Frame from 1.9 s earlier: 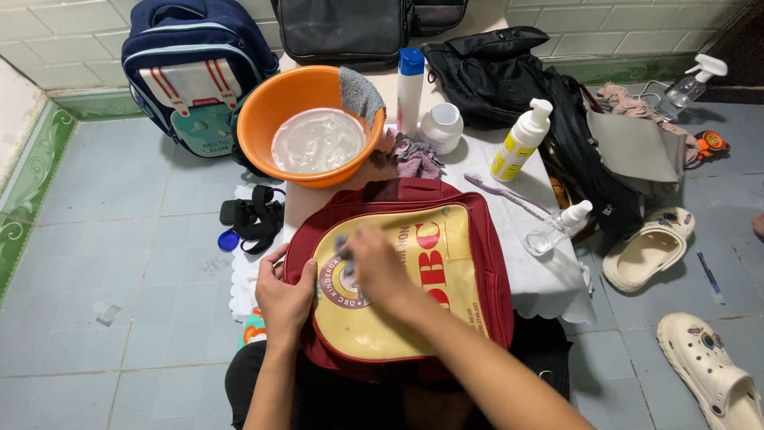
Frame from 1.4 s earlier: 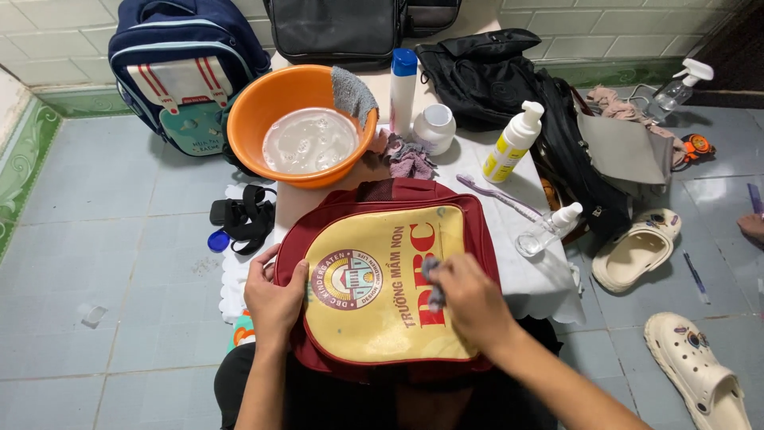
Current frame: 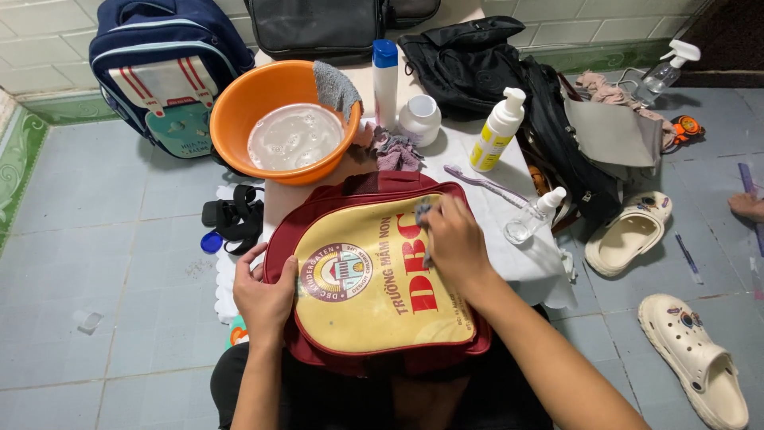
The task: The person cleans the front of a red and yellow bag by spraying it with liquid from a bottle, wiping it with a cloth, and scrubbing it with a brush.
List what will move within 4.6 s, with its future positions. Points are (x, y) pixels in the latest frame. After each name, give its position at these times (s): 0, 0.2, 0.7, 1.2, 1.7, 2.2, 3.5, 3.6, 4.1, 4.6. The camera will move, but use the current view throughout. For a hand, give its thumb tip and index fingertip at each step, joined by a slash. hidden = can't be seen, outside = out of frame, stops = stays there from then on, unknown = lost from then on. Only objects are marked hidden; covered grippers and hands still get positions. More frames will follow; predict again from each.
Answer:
small grey wiping cloth: (424, 215) (422, 207) (429, 246) (440, 318) (443, 281) (428, 212) (380, 340) (360, 337) (318, 331) (440, 280)
right hand: (427, 221)/(427, 223) (427, 206)/(424, 210) (435, 254)/(426, 250) (450, 338)/(442, 325) (451, 298)/(451, 279) (437, 223)/(435, 209) (394, 347)/(384, 337) (375, 347)/(359, 330) (328, 333)/(318, 325) (446, 293)/(439, 280)

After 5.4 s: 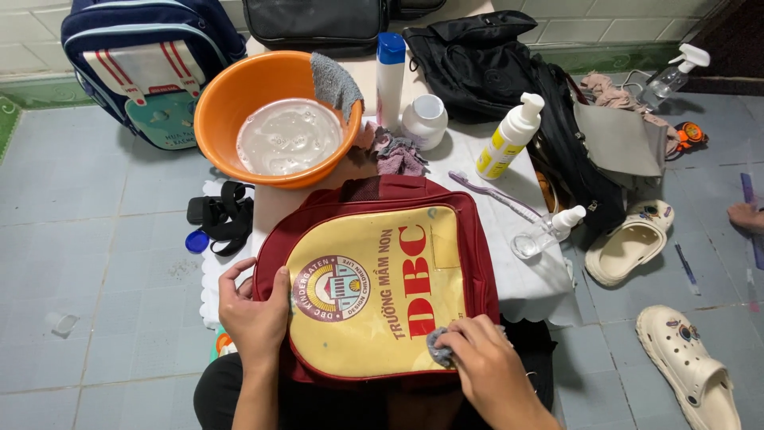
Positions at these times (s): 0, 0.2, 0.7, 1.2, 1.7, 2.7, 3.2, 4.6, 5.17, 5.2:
small grey wiping cloth: (441, 346) (394, 336) (381, 337) (428, 220) (330, 281) (336, 243) (307, 302) (298, 317) (334, 360) (336, 357)
right hand: (449, 355)/(443, 344) (404, 346)/(391, 338) (395, 346)/(382, 338) (432, 224)/(429, 210) (341, 289)/(334, 282) (345, 246)/(333, 240) (324, 311)/(313, 305) (306, 320)/(302, 310) (338, 362)/(337, 353) (343, 359)/(341, 351)

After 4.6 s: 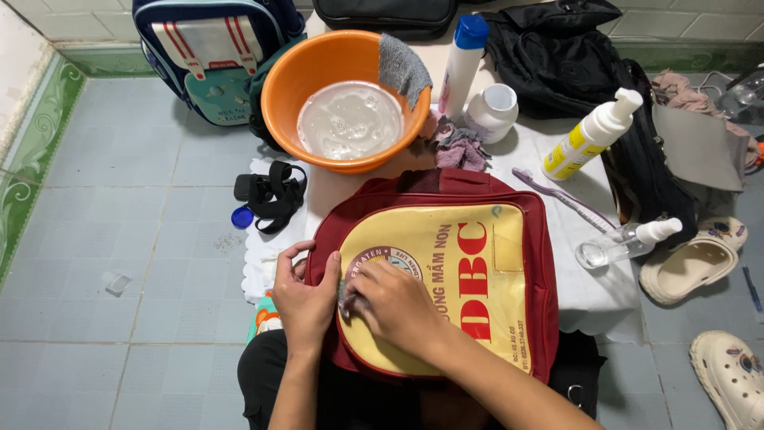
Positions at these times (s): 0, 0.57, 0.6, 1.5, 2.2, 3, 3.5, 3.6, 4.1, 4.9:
small grey wiping cloth: (349, 299) (382, 346) (384, 344) (498, 227) (363, 265) (348, 259) (470, 247) (496, 274) (508, 307) (497, 229)
right hand: (356, 303)/(353, 292) (386, 349)/(386, 340) (390, 347)/(390, 338) (502, 224)/(508, 217) (370, 264)/(366, 255) (351, 254)/(354, 250) (479, 250)/(467, 243) (502, 268)/(494, 261) (512, 301)/(511, 289) (502, 222)/(505, 212)

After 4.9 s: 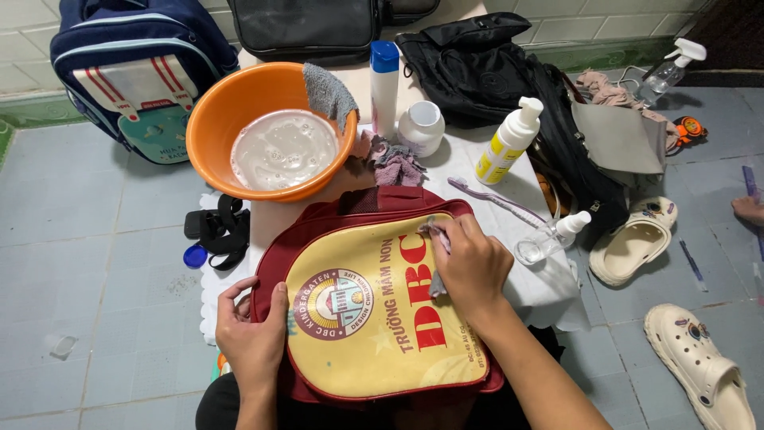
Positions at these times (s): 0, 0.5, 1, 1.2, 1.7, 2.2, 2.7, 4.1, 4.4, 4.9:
small grey wiping cloth: (437, 240) (456, 323) (467, 323) (464, 282) (455, 253) (458, 245) (512, 304) (397, 155) (397, 155) (377, 163)
crumpled purple and pink rags: (395, 162) (395, 162) (395, 162) (395, 162) (395, 162) (395, 162) (395, 162) (395, 162) (395, 162) (367, 155)
left hand: (282, 289)/(255, 280) (279, 288)/(254, 279) (278, 288)/(253, 279) (280, 290)/(254, 281) (281, 296)/(253, 285) (293, 307)/(257, 280) (287, 294)/(251, 268) stops
right hand: (440, 233)/(441, 223) (466, 329)/(454, 307) (472, 333)/(471, 309) (474, 289)/(467, 268) (456, 259)/(454, 236) (456, 248)/(456, 230) (511, 296)/(518, 274) (463, 280)/(458, 257) (437, 212)/(426, 178) (394, 168)/(387, 159)

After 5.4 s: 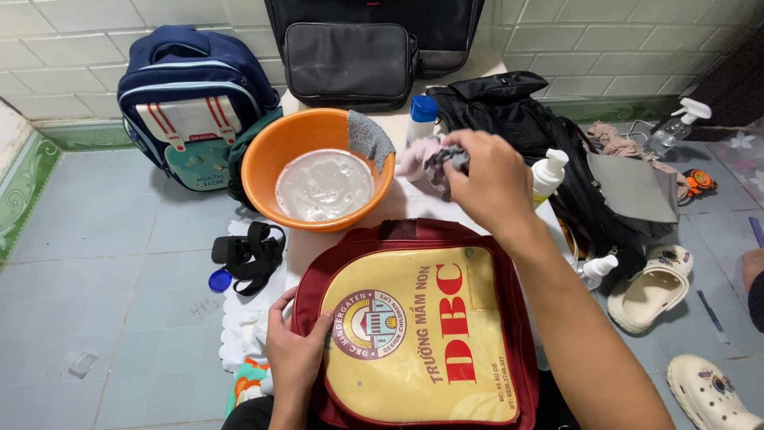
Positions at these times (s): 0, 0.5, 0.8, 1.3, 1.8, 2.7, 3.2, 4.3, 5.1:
small grey wiping cloth: (444, 161) (372, 49) (352, 80) (370, 81) (401, 159) (403, 179) hidden (422, 180) hidden
crumpled purple and pink rags: (421, 161) (362, 66) (349, 90) (394, 120) (413, 174) (385, 167) (371, 182) (311, 177) (311, 177)
right hand: (452, 166)/(449, 146) (387, 58)/(386, 39) (347, 98)/(368, 62) (380, 76)/(388, 81) (402, 157)/(415, 142) (426, 180)/(395, 170) (400, 186)/(361, 173) (406, 195)/(400, 150) (436, 343)/(439, 301)

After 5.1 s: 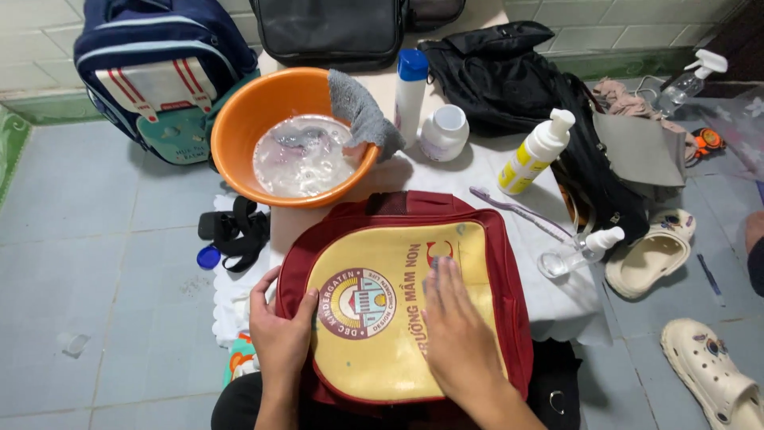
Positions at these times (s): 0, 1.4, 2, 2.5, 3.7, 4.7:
white and yellow pump bottle: (534, 154) (534, 154) (537, 146) outside (422, 293) (423, 300)
right hand: (428, 317)/(431, 274) (488, 191)/(491, 155) (530, 170)/(528, 149) (753, 73)/outside (444, 308)/(389, 265) (444, 310)/(398, 283)

